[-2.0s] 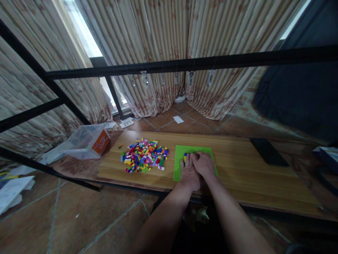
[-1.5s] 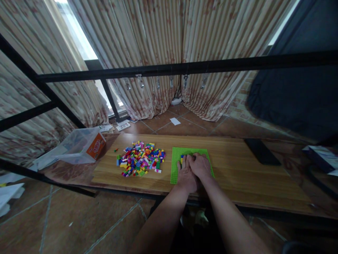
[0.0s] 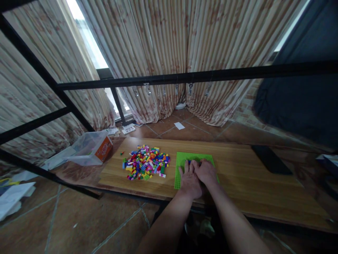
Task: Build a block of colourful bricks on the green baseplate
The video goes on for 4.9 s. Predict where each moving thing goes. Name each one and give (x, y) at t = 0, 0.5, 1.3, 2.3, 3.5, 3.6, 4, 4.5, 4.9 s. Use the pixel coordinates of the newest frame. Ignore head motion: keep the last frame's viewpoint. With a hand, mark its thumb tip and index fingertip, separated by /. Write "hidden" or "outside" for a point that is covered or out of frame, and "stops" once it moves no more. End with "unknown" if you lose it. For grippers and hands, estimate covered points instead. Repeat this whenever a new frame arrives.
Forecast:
left hand: (204, 185)/(198, 162) (207, 184)/(199, 163) (204, 180)/(199, 162) (205, 179)/(198, 161) (204, 180)/(197, 162) (204, 180)/(197, 163) (164, 158)/(166, 154) (159, 157)/(160, 157) (162, 155)/(164, 158)

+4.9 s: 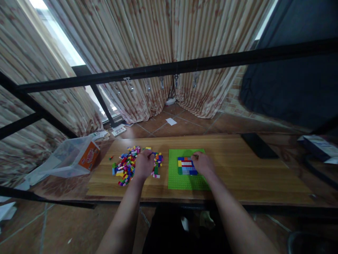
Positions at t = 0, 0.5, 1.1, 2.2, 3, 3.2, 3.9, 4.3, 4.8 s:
dark blue brick: hidden (177, 155) (191, 153) (182, 159) stops
left hand: (154, 156)/(156, 159) (178, 154)/(179, 154) (171, 155)/(171, 154) (178, 160)/(175, 156) (177, 161)/(176, 158) (176, 160)/(176, 157) (180, 160)/(176, 154) (179, 161)/(176, 155) (151, 158)/(153, 153)
right hand: (193, 156)/(193, 156) (180, 159)/(179, 150) (190, 157)/(188, 152) (181, 163)/(178, 158) (180, 163)/(178, 158) (181, 162)/(179, 153) (193, 159)/(192, 159) stops

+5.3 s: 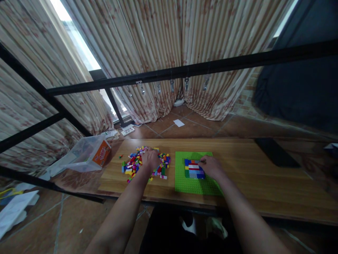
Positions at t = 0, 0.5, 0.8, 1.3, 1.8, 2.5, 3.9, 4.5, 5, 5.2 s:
blue brick: hidden hidden hidden (153, 155) (161, 152) (192, 155) (194, 156) (168, 171) (169, 169) hidden
yellow brick: hidden hidden hidden hidden hidden hidden hidden hidden (170, 152) (176, 154)
left hand: (158, 159)/(157, 156) (158, 158)/(157, 156) (157, 155)/(157, 153) (158, 157)/(158, 153) (162, 156)/(161, 152) (194, 158)/(191, 155) (177, 159)/(174, 157) (160, 148)/(155, 146) (170, 155)/(168, 138) (178, 162)/(177, 144)
right hand: (200, 162)/(200, 162) (200, 163)/(199, 162) (200, 162)/(199, 162) (199, 162)/(199, 162) (199, 161)/(200, 161) (193, 160)/(189, 155) (195, 159)/(193, 156) (171, 172)/(168, 173) (175, 152)/(173, 154) (174, 156)/(175, 158)

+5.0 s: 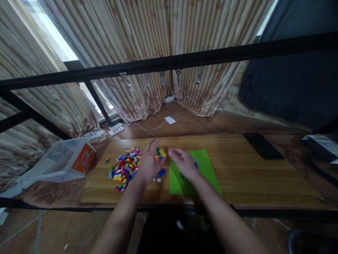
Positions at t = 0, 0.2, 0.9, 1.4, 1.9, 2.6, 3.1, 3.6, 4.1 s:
yellow brick: (163, 152) (170, 155) (166, 162) (161, 168) (163, 178) (160, 175) hidden hidden hidden
dark green brick: hidden hidden hidden (155, 174) (149, 187) (146, 181) (156, 186) stops
left hand: (163, 156)/(160, 138) (172, 163)/(170, 144) (163, 161)/(162, 163) (164, 171)/(163, 174) (155, 185)/(154, 184) (152, 181)/(147, 174) (150, 183)/(150, 178) (118, 180)/(115, 178) (119, 178)/(113, 176)
right hand: (169, 153)/(166, 154) (167, 158)/(168, 160) (164, 165)/(164, 166) (160, 170)/(159, 171) (164, 180)/(163, 180) (165, 177)/(162, 176) (159, 190)/(152, 184) (160, 188)/(153, 179) (157, 185)/(151, 177)

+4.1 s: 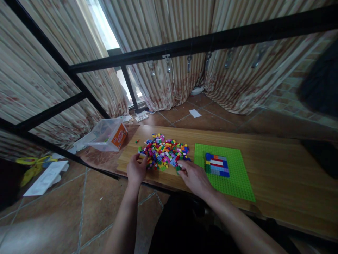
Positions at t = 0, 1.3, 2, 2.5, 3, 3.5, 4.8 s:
small white brick: hidden (188, 160) (188, 161) (188, 161) (187, 161) (190, 159) (174, 168)
left hand: (146, 157)/(141, 155) (172, 171)/(170, 168) (142, 144)/(142, 138) (145, 145)/(147, 144) (140, 146)/(144, 144) (162, 156)/(160, 153) (182, 169)/(182, 169)
right hand: (181, 171)/(176, 163) (186, 162)/(187, 162) (187, 164)/(186, 161) (187, 164)/(186, 161) (187, 164)/(186, 161) (188, 160)/(187, 155) (181, 164)/(181, 167)

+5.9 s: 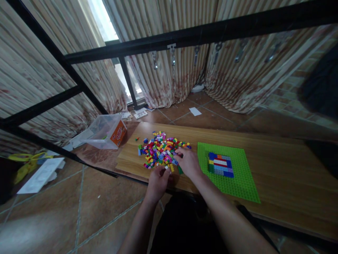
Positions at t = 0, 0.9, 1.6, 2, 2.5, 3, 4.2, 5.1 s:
small white brick: (166, 167) (185, 161) (203, 151) (205, 153) (207, 156) (207, 156) (207, 155) hidden
narrow white brick: (176, 156) (235, 144) (227, 153) (218, 154) (214, 154) (214, 155) (213, 155) (212, 152)
left hand: (172, 169)/(170, 172) (191, 163)/(186, 162) (203, 153)/(206, 150) (205, 154)/(208, 152) (207, 157)/(210, 155) (208, 157)/(210, 156) (207, 158)/(213, 159) (213, 152)/(214, 148)
right hand: (175, 156)/(173, 154) (231, 146)/(236, 141) (227, 157)/(220, 148) (220, 158)/(215, 150) (215, 157)/(211, 153) (218, 155)/(213, 152) (216, 156)/(212, 154) (214, 157)/(212, 151)

